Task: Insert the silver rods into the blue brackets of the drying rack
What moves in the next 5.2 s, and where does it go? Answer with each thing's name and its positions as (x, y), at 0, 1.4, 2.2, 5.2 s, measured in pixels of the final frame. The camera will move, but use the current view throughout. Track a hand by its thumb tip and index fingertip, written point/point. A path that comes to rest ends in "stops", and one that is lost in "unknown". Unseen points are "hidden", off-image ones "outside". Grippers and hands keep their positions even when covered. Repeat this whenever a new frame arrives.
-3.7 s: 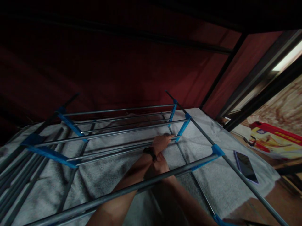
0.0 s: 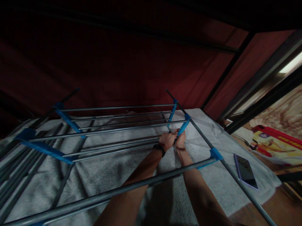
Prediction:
silver metal rod: (122, 145) (122, 145) (122, 145) (128, 144)
metal drying rack with blue brackets: (125, 150) (125, 150) (125, 150) (135, 157)
left hand: (177, 138)/(178, 134) (176, 138)/(177, 136) (176, 138)/(177, 135) (165, 141)/(165, 140)

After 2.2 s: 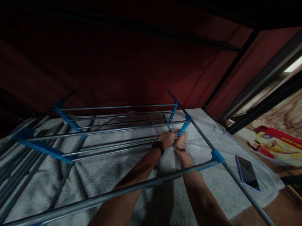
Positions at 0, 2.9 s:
silver metal rod: (122, 144) (128, 143)
metal drying rack with blue brackets: (125, 150) (135, 156)
left hand: (177, 138)/(177, 135) (165, 141)/(165, 140)

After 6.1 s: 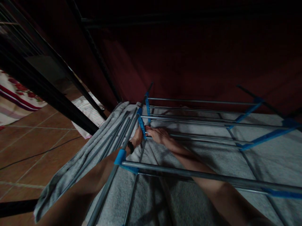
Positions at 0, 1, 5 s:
right hand: (147, 136)/(147, 134) (147, 135)/(148, 135) (221, 212)/(212, 205)

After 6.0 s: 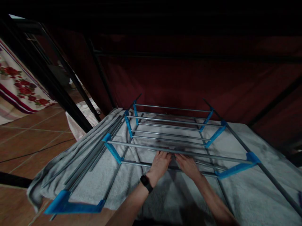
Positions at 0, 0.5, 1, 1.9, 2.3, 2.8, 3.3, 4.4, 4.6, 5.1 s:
silver metal rod: (175, 156) (179, 141) (175, 135) (175, 133) (174, 131) (175, 130) (168, 129) (166, 126) stops
metal drying rack with blue brackets: (170, 150) (172, 149) (172, 148) (173, 146) (173, 146) (173, 145) hidden (163, 143) stops
left hand: (169, 159)/(172, 155) (130, 133)/(128, 131) unknown
right hand: (179, 160)/(174, 158) (165, 139)/(164, 137) (163, 135)/(162, 133) (163, 134)/(162, 132) (163, 131)/(162, 131) (163, 129)/(162, 131) (163, 130)/(162, 129) (226, 139)/(219, 136) (226, 133)/(221, 133) (220, 129)/(217, 132)

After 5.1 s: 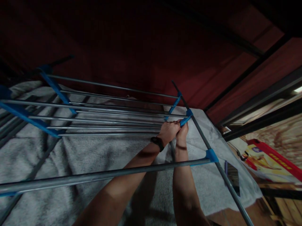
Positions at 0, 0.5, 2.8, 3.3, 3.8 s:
left hand: (180, 128)/(180, 124) (180, 126)/(179, 126) (179, 125)/(179, 125) (156, 156)/(163, 148) (187, 165)/(193, 158)
right hand: (184, 120)/(180, 123) (184, 119)/(180, 122) (184, 118)/(181, 122) (189, 119)/(187, 119) (192, 117)/(187, 119)

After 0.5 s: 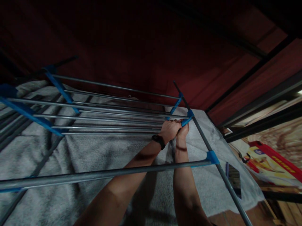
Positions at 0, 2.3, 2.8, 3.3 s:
left hand: (181, 126)/(179, 126) (180, 126)/(180, 126) (156, 156)/(163, 148) (187, 166)/(194, 159)
right hand: (185, 120)/(181, 122) (185, 119)/(182, 123) (190, 120)/(188, 120) (193, 118)/(188, 120)

